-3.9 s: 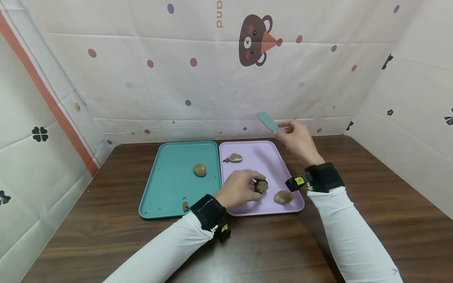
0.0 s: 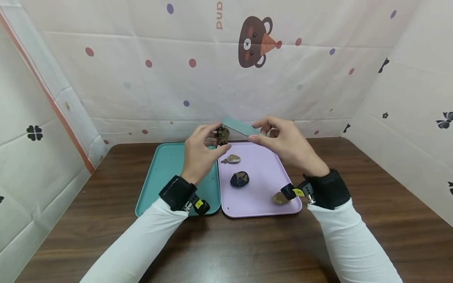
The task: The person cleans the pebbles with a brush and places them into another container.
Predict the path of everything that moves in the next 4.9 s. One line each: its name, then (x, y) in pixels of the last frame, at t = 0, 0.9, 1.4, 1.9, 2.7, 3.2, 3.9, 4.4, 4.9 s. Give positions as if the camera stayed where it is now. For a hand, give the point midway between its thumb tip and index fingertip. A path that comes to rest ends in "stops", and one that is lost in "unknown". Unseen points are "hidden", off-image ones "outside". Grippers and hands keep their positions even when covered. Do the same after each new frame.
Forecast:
dark striped pebble: (222, 134) (223, 135) (219, 133) (219, 132) (219, 131) (220, 131) (218, 129) stops
brown clump of mud: (225, 134) (225, 136) (221, 136) (221, 136) (222, 133) (223, 133) (224, 130) (225, 128) (224, 124)
left hand: (226, 135) (226, 133) (223, 132) (224, 131) (222, 129) (222, 129) (222, 127) stops

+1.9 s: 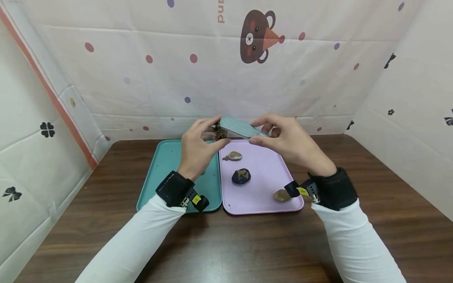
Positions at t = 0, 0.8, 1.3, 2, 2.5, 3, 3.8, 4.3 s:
teal cleaning brush: (245, 130) (248, 127) (248, 127) (247, 127) (252, 123) (252, 121) (253, 124) (252, 126)
dark striped pebble: (220, 130) (220, 129) (221, 128) (219, 126) (220, 125) (219, 123) (217, 121) (215, 119)
brown clump of mud: (222, 133) (224, 130) (224, 130) (226, 127) (226, 125) (226, 121) (226, 123) (223, 123)
left hand: (225, 128) (224, 126) (224, 126) (223, 124) (222, 123) (222, 122) (219, 121) (217, 119)
right hand: (254, 134) (256, 132) (256, 131) (255, 131) (259, 126) stops

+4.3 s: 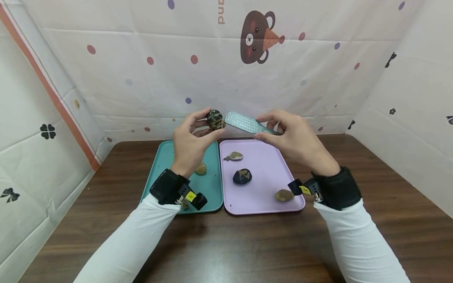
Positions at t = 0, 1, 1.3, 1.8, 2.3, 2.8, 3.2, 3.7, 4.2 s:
teal cleaning brush: (252, 126) (250, 122) (247, 123) (246, 122) (244, 122) stops
left hand: (217, 119) (216, 117) (215, 117) (213, 116) (209, 114) stops
right hand: (260, 128) (257, 126) (255, 127) (255, 126) (253, 126) stops

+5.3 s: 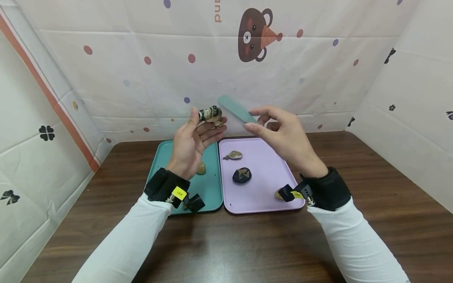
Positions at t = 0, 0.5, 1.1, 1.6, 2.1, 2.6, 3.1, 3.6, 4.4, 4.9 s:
teal cleaning brush: (242, 114) (242, 115) (235, 122) (242, 118) (241, 119) (238, 122) (237, 125) (236, 126) (247, 121) (257, 115)
brown clump of mud: (216, 119) (215, 118) (209, 119) (214, 118) (215, 121) hidden hidden hidden (230, 191) (230, 191)
left hand: (205, 110) (203, 110) (201, 111) (205, 111) (207, 113) (208, 114) (204, 113) (206, 114) (207, 113) (200, 119)
right hand: (249, 121) (249, 122) (244, 127) (248, 124) (249, 125) (246, 127) (245, 128) (244, 129) (254, 125) (264, 118)

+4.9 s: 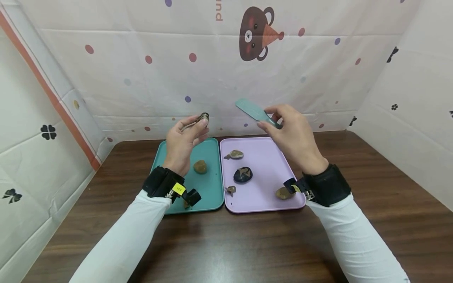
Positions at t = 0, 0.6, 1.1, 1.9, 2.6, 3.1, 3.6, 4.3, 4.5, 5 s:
teal cleaning brush: (258, 114) (269, 111) (275, 113) (281, 122) (286, 130) (288, 135) (290, 142) (292, 143) (291, 146) (291, 147)
dark striped pebble: (202, 118) (194, 122) (191, 127) (189, 137) (189, 143) (189, 147) (190, 151) (191, 153) stops
left hand: (201, 118) (195, 122) (190, 127) (189, 137) (189, 143) (190, 148) (190, 150) (192, 152) stops
right hand: (265, 118) (275, 115) (281, 117) (288, 126) (293, 133) (297, 139) (298, 144) (301, 147) (301, 148) (299, 151)

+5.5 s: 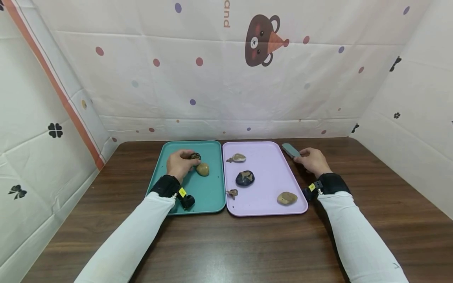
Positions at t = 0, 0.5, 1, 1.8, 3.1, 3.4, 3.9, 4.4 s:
teal cleaning brush: (293, 152) (293, 152) (293, 153) (291, 145) (286, 127) (286, 124) (286, 121) (285, 120)
left hand: (196, 157) (196, 156) (196, 154) (201, 148) (239, 156) (249, 164) (267, 178) (280, 190)
right hand: (302, 157) (301, 157) (301, 157) (299, 148) (294, 130) (293, 128) (293, 125) (293, 124)

